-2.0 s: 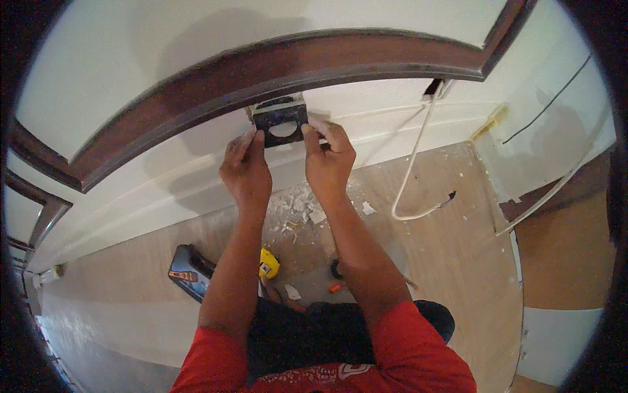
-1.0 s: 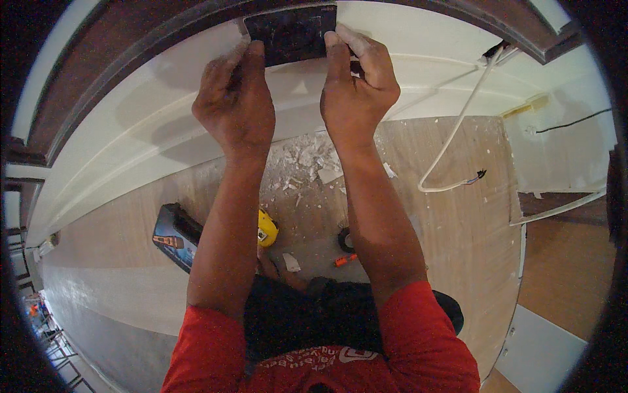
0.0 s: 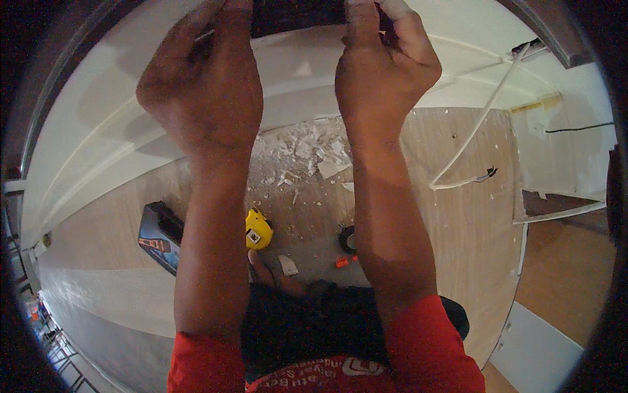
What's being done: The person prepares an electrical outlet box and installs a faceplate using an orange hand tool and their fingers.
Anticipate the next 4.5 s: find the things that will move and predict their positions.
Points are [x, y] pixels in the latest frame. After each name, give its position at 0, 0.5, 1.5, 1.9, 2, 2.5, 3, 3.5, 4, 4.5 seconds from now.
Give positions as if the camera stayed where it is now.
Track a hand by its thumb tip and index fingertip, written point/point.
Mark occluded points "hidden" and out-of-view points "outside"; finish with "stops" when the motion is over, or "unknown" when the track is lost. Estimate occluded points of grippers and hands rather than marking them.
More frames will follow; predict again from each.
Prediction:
black square faceplate: [297, 12] [301, 9] outside outside outside outside outside outside outside outside
left hand: [243, 9]/[224, 6] [236, 4]/[221, 3] [251, 6]/[240, 18] outside/[238, 18] outside/[238, 23] outside/[237, 21] outside/[242, 24] [255, 18]/[238, 8] [255, 33]/outside [253, 41]/outside
right hand: outside outside [356, 4]/outside [355, 2]/[363, 0] [355, 1]/outside outside [353, 3]/[360, 3] [350, 21]/[364, 6] [339, 29]/outside [333, 29]/outside

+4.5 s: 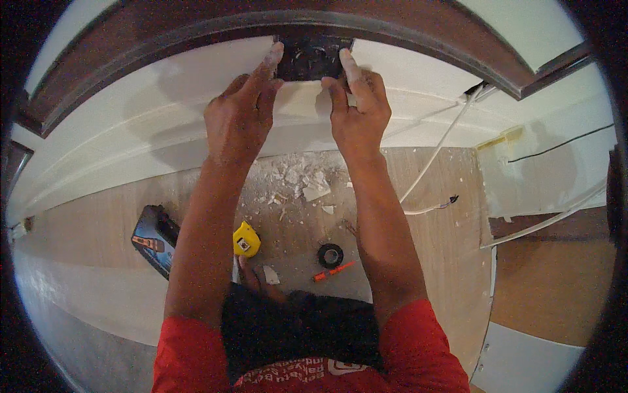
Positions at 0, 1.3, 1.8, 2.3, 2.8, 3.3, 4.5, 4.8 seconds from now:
black square faceplate: [311, 59] [310, 58] [311, 59] [319, 73] [332, 85] [323, 81] [195, 190] [201, 193]
white-framed socket body: [311, 61] [308, 62] [309, 59] [310, 47] [326, 56] [310, 60] [225, 204] [225, 195]
left hand: [277, 82]/[280, 48] [290, 92]/[279, 69] [294, 92]/[280, 70] [297, 98]/[284, 83] [298, 99]/[289, 88] [288, 98]/[283, 84] [188, 192]/[190, 190] [191, 199]/[186, 191]
right hand: [330, 82]/[344, 52] [336, 83]/[347, 73] [335, 78]/[344, 73] [336, 87]/[343, 85] [335, 100]/[343, 94] [312, 102]/[327, 82] [251, 206]/[253, 198] [351, 217]/[360, 215]

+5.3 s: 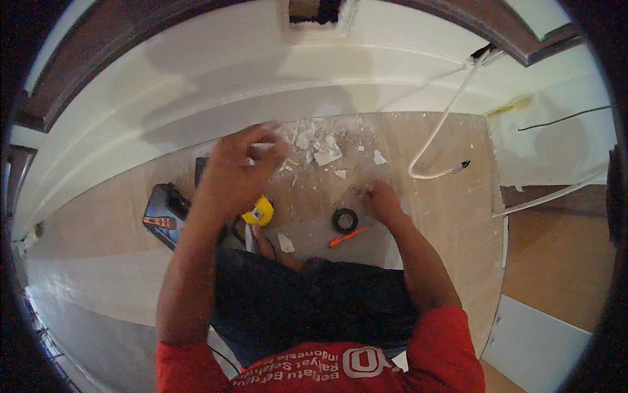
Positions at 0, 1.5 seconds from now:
orange hacksaw blade: [359, 192] [330, 153]
left hand: [282, 142]/[275, 131] [280, 86]/[289, 90]
right hand: [364, 195]/[370, 194] [346, 50]/[336, 57]

